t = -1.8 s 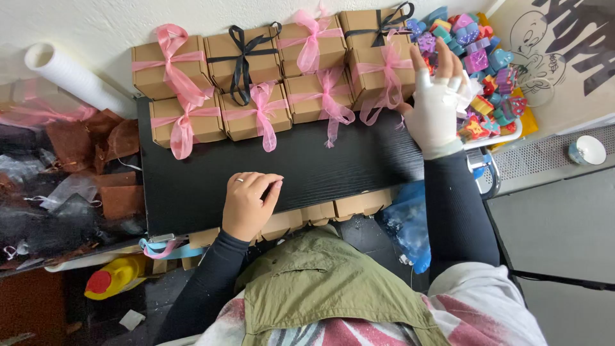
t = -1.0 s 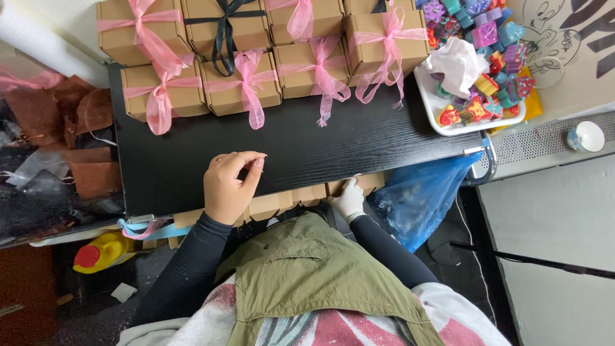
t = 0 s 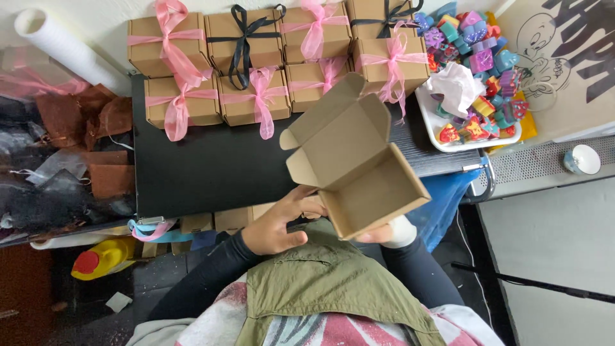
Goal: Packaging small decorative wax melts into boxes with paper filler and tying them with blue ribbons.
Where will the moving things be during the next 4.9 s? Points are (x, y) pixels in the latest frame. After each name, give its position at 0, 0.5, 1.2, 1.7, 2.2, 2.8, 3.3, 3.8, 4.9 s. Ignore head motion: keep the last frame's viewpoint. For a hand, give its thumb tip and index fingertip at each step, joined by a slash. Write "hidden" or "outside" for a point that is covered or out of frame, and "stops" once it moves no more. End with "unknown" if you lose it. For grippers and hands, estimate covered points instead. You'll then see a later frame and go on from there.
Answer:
cardboard box with hinged lid: (354, 163) (309, 126) (302, 114) stops
clump of dark shredded paper filler: hidden hidden hidden (385, 219) (380, 213) (415, 206) (454, 207) (434, 204) (425, 213)
left hand: (308, 240)/(327, 214) (305, 192)/(275, 137) (366, 244)/(363, 239) (376, 225)/(376, 211) (378, 223)/(375, 193) (376, 222)/(365, 217) (375, 223)/(364, 230) (382, 234)/(386, 195) (381, 228)/(376, 231)
right hand: (360, 235)/(349, 180) (362, 204)/(361, 180) (408, 206)/(401, 208) (382, 225)/(384, 208) (384, 225)/(386, 209) (412, 209)/(406, 200) (466, 202)/(455, 204) (461, 207)/(433, 202) (437, 197)/(421, 210)

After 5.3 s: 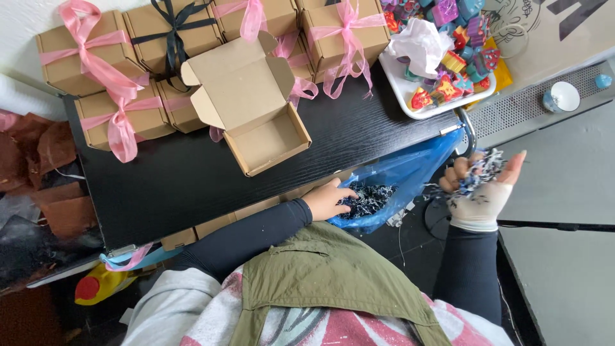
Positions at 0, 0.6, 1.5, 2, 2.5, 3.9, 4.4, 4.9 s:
clump of dark shredded paper filler: (479, 173) (340, 188) (266, 218) (256, 196) (246, 176) (246, 159) (245, 146) (245, 148)
left hand: (350, 208)/(354, 202) (330, 168)/(357, 175) (260, 160)/(282, 158) (218, 153)/(238, 121) (226, 153)/(248, 153) (243, 206)/(220, 177) (256, 188)/(238, 168) (250, 181)/(229, 169)
right hand: (512, 152)/(473, 168) (333, 191)/(345, 171) (269, 224)/(240, 202) (251, 214)/(235, 179) (264, 194)/(256, 148) (278, 201)/(274, 158) (265, 201)/(267, 157) (261, 187)/(264, 161)

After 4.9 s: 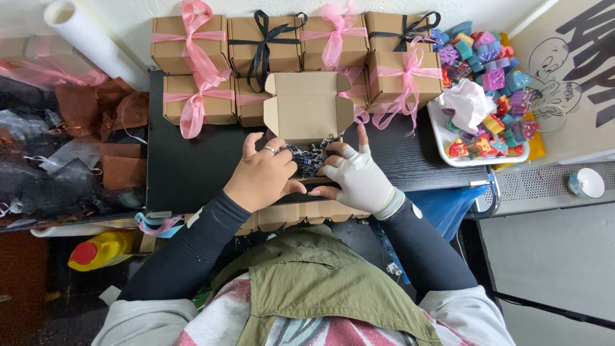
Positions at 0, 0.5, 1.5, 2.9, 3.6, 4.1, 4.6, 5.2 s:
clump of dark shredded paper filler: (308, 159) (309, 156) (341, 164) stops
white wiping cloth: (467, 104) (467, 104) (467, 104) (363, 175) (351, 204) (360, 191) (345, 207) (342, 229)
left hand: (307, 189)/(288, 173) (316, 195)/(302, 174) (322, 198)/(318, 190) (339, 184)/(332, 182) (298, 184)/(322, 185) (339, 198)/(335, 164) (326, 205)/(331, 177) (310, 210)/(326, 219)
right hand: (314, 197)/(321, 175) (312, 201)/(316, 171) (448, 139)/(462, 131) (370, 196)/(367, 159) (397, 205)/(372, 186) (432, 208)/(392, 148) (385, 209)/(368, 202) (350, 240)/(340, 225)

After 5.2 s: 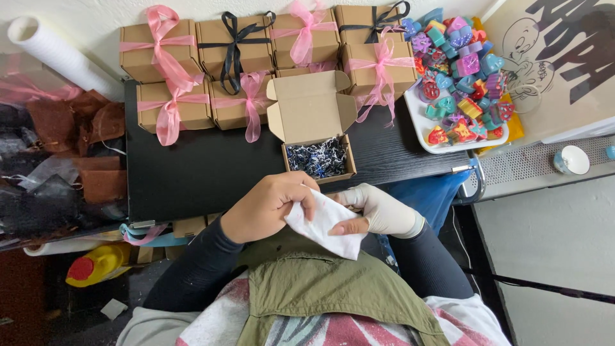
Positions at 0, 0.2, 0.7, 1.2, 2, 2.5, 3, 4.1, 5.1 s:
white wiping cloth: (326, 225) (336, 226) (451, 168) (420, 177) (360, 194) (349, 190) (361, 195) (364, 201) (353, 208)
red and yellow star wax melt: (462, 132) (462, 132) (462, 132) (472, 132) (332, 197) (330, 198) (330, 213) (325, 200) (318, 193)
left hand: (292, 209)/(308, 216) (320, 219)/(326, 219) (268, 169)/(277, 169) (260, 172)/(267, 171) (322, 205)/(338, 178) (317, 201)/(316, 156) (326, 232)/(332, 187) (336, 222)/(323, 178) (328, 218)/(312, 191)
right hand: (335, 236)/(325, 221) (340, 238)/(347, 220) (464, 161)/(459, 133) (458, 141)/(480, 133) (345, 217)/(365, 162) (363, 196)/(347, 173) (351, 208)/(359, 189) (359, 205)/(366, 185) (333, 199)/(352, 201)

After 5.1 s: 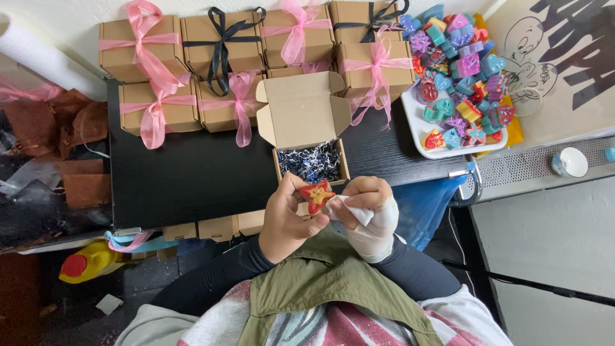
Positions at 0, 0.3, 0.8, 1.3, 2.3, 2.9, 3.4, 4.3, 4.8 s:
white wiping cloth: (352, 209) (398, 177) hidden hidden hidden (355, 180) (343, 205) (333, 206) (338, 225)
red and yellow star wax melt: (316, 196) (298, 193) (258, 180) stops
teal heart wax melt: (444, 109) (444, 109) (444, 109) (428, 121) (393, 148) (317, 192) (322, 212) (303, 205) (329, 213)
left hand: (327, 220)/(310, 192) (298, 207)/(297, 179) (254, 194)/(246, 166) (251, 198)/(260, 164) (238, 178)/(247, 164) (315, 207)/(315, 175) (317, 223)/(313, 173) (310, 217)/(297, 183) (322, 248)/(329, 206)
right hand: (331, 200)/(351, 202) (384, 170)/(396, 160) (457, 110)/(471, 96) (450, 112)/(464, 108) (380, 164)/(403, 136) (340, 209)/(345, 165) (328, 224)/(328, 198) (330, 212)/(328, 181) (341, 229)/(323, 171)

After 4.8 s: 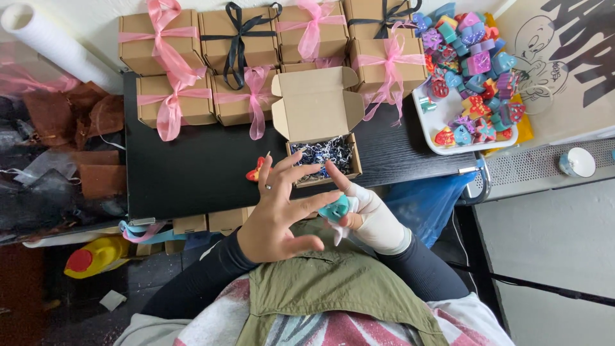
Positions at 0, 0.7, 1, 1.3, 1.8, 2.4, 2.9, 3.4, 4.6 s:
white wiping cloth: (342, 221) (409, 130) (409, 130) (396, 142) (452, 98) (452, 104) stops
teal heart wax melt: (334, 208) (235, 177) (231, 176) (234, 177) (238, 171) (248, 171) stops
sheer grey organza pouch: hidden hidden hidden hidden hidden outside outside (2, 147) (202, 177)
left hand: (327, 243)/(335, 201) (246, 190)/(230, 174) (242, 190)/(226, 174) (242, 189)/(227, 174) (243, 184)/(234, 165) (120, 154)/(109, 149) (57, 171)/(18, 152) outside (221, 168)/(212, 150)
right hand: (346, 224)/(329, 166) (456, 110)/(459, 100) (441, 107)/(447, 101) (406, 145)/(400, 132) (471, 107)/(472, 102) (378, 134)/(382, 130) (379, 135)/(383, 136) (383, 132)/(385, 135) (341, 164)/(341, 167)

